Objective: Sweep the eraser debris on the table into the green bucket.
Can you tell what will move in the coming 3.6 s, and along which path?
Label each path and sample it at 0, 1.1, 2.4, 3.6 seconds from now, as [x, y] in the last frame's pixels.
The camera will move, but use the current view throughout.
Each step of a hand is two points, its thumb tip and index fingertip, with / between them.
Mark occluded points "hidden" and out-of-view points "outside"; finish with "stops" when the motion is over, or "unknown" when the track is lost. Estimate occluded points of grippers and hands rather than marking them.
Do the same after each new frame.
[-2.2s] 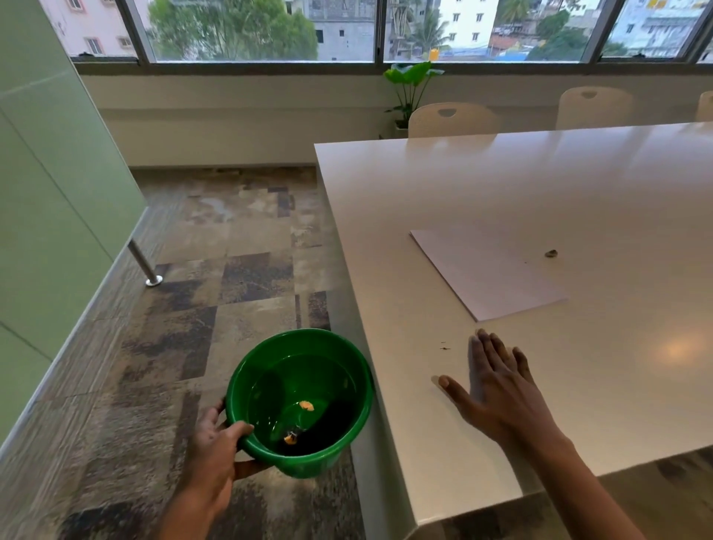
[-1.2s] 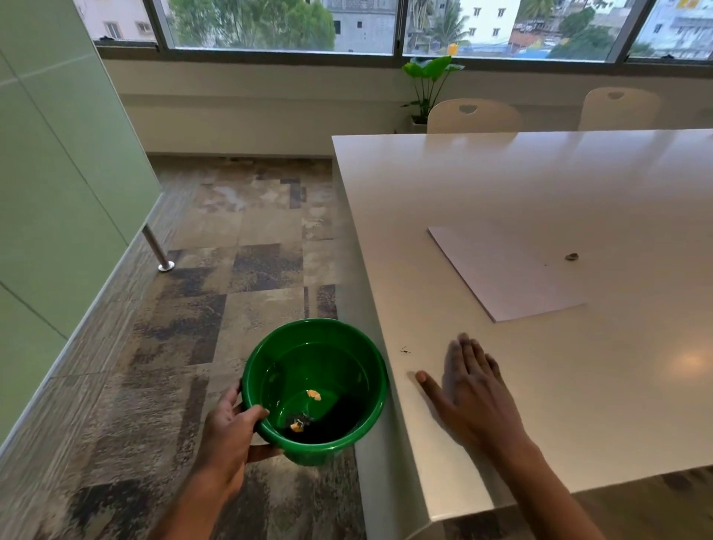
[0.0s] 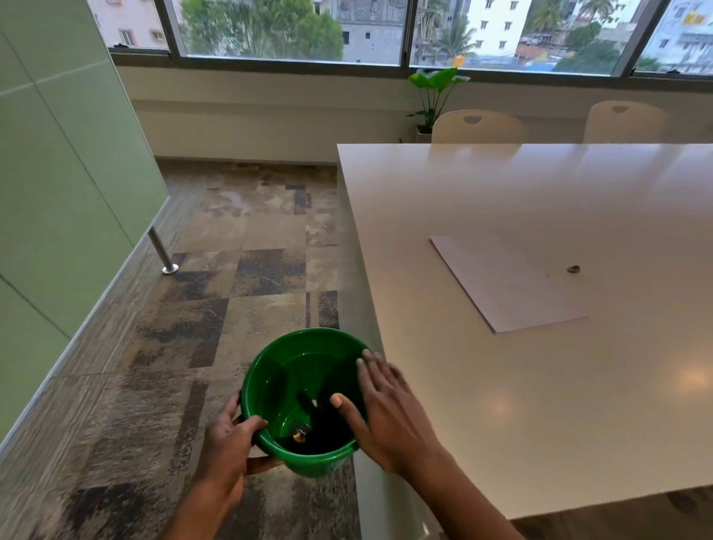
green plastic bucket: [309, 397] [315, 396] [275, 412] [314, 489]
left hand: [265, 423]/[256, 383] [265, 422]/[259, 386] [231, 423]/[224, 412] [286, 507]/[281, 492]
right hand: [338, 393]/[362, 351] [452, 368]/[481, 351] [324, 417]/[315, 400] [342, 497]/[345, 482]

